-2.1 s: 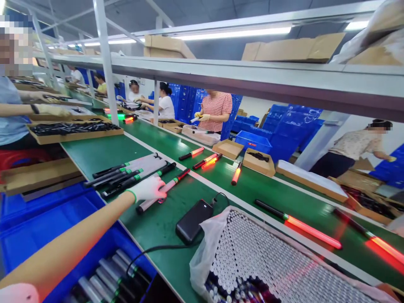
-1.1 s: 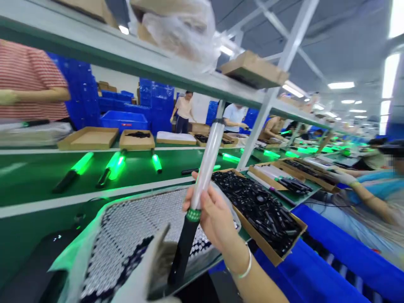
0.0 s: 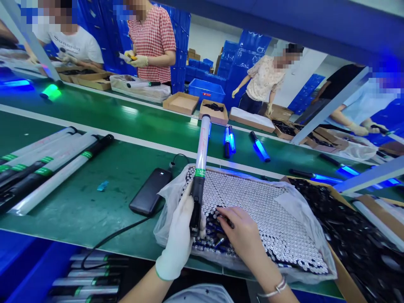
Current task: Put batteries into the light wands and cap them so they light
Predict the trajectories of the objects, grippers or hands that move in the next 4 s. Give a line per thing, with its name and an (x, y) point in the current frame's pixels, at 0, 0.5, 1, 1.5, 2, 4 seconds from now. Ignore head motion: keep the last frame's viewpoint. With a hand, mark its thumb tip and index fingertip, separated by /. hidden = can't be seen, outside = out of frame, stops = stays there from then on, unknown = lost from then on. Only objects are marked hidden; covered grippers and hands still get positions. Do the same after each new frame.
light wand with black handle and green band: (200, 171) (201, 173) (201, 172) (212, 177) hidden (219, 186)
blue battery: (226, 221) (208, 221) (198, 218) (205, 212) hidden hidden
left hand: (195, 195)/(195, 182) (184, 200)/(190, 182) (186, 204)/(189, 183) (211, 214)/(203, 188) unknown
right hand: (223, 215)/(218, 211) (222, 233)/(211, 225) (208, 234)/(197, 231) (230, 219)/(227, 217) (223, 214)/(219, 210) (221, 218)/(216, 215)

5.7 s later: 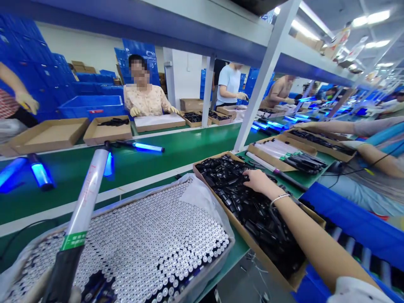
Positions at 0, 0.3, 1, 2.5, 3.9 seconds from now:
black plastic battery cover: hidden hidden (177, 234) outside outside
right hand: (244, 182)/(242, 175) (249, 175)/(245, 167) (174, 228)/(181, 207) outside outside

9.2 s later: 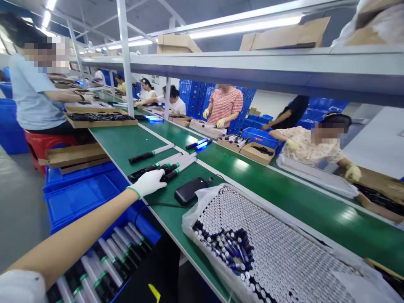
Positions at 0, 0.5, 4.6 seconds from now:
light wand with black handle and green band: (172, 169) (207, 164) (242, 191)
left hand: (168, 182)/(165, 179) (192, 189)/(195, 197) (233, 213)/(235, 206)

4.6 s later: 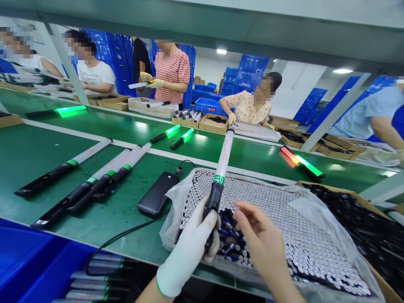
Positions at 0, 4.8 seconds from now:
right hand: (237, 212)/(232, 206) (342, 192)/(338, 186)

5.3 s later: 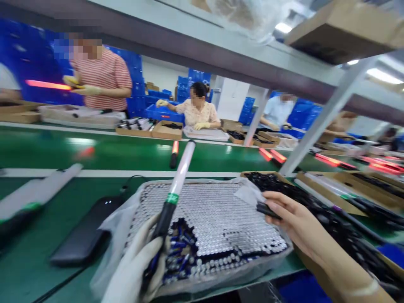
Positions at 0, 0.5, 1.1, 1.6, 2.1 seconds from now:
light wand with black handle and green band: (172, 199) (166, 202) (184, 212) (175, 223) (173, 237)
black plastic battery cover: (268, 210) (193, 242) (173, 265) (168, 270) (170, 291)
left hand: (157, 234)/(159, 225) (155, 237)/(158, 217) (163, 248)/(168, 226) (160, 258)/(168, 235) (151, 266)/(151, 297)
right hand: (269, 202)/(263, 197) (194, 241)/(199, 229) (175, 249)/(173, 240) (170, 248)/(165, 239) (170, 264)/(161, 254)

